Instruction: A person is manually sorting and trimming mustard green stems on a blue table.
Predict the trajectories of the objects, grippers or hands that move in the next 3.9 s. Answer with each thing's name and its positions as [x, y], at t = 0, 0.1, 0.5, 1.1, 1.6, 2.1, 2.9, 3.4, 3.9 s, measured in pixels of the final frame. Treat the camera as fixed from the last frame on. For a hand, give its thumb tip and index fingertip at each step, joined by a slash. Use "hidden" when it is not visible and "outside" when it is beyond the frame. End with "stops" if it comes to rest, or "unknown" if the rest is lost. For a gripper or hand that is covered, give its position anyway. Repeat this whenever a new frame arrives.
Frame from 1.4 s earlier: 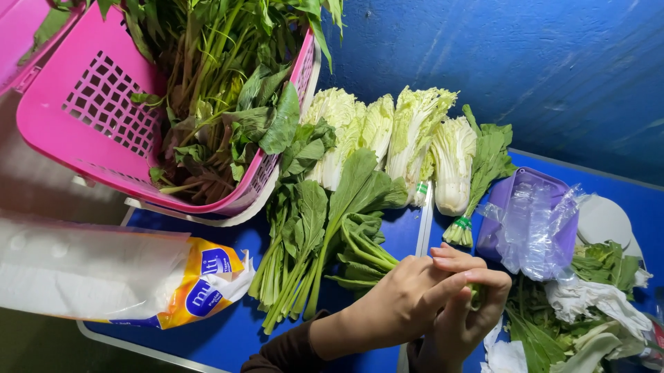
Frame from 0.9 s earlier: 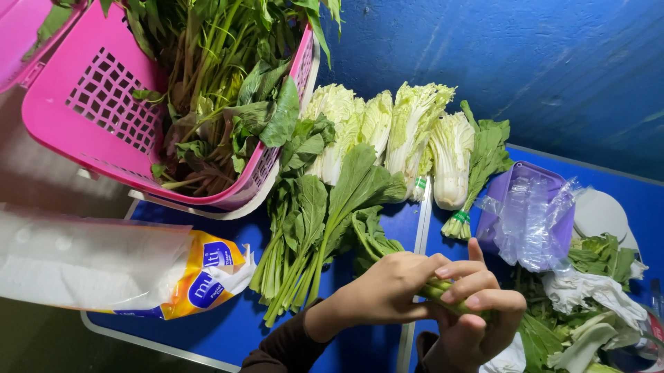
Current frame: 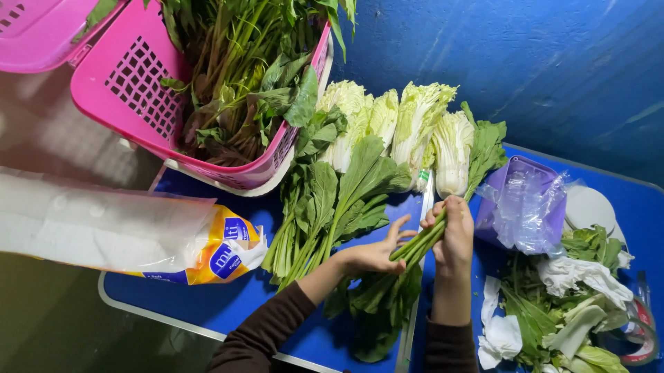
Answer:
bunch of mustard greens: [399, 264] [394, 266] [388, 249] [392, 246] [388, 247] [389, 245] [393, 226] stops
narrow clear plastic strip: hidden hidden hidden hidden hidden hidden [466, 208] [469, 202] [455, 238]
left hand: [405, 266]/[411, 219] [399, 232]/[403, 192] [422, 207]/[431, 189] [428, 221]/[430, 227] [422, 205]/[421, 209] [422, 211]/[422, 210] [425, 226]/[423, 218] [427, 228]/[432, 213] [427, 221]/[418, 204]
right hand: [454, 197]/[448, 203] [445, 195]/[439, 201] [425, 195]/[423, 196] [430, 199]/[423, 203] [458, 190]/[482, 167] [489, 198]/[519, 173] [512, 228]/[477, 193] [463, 217]/[488, 181] [473, 223]/[467, 224]

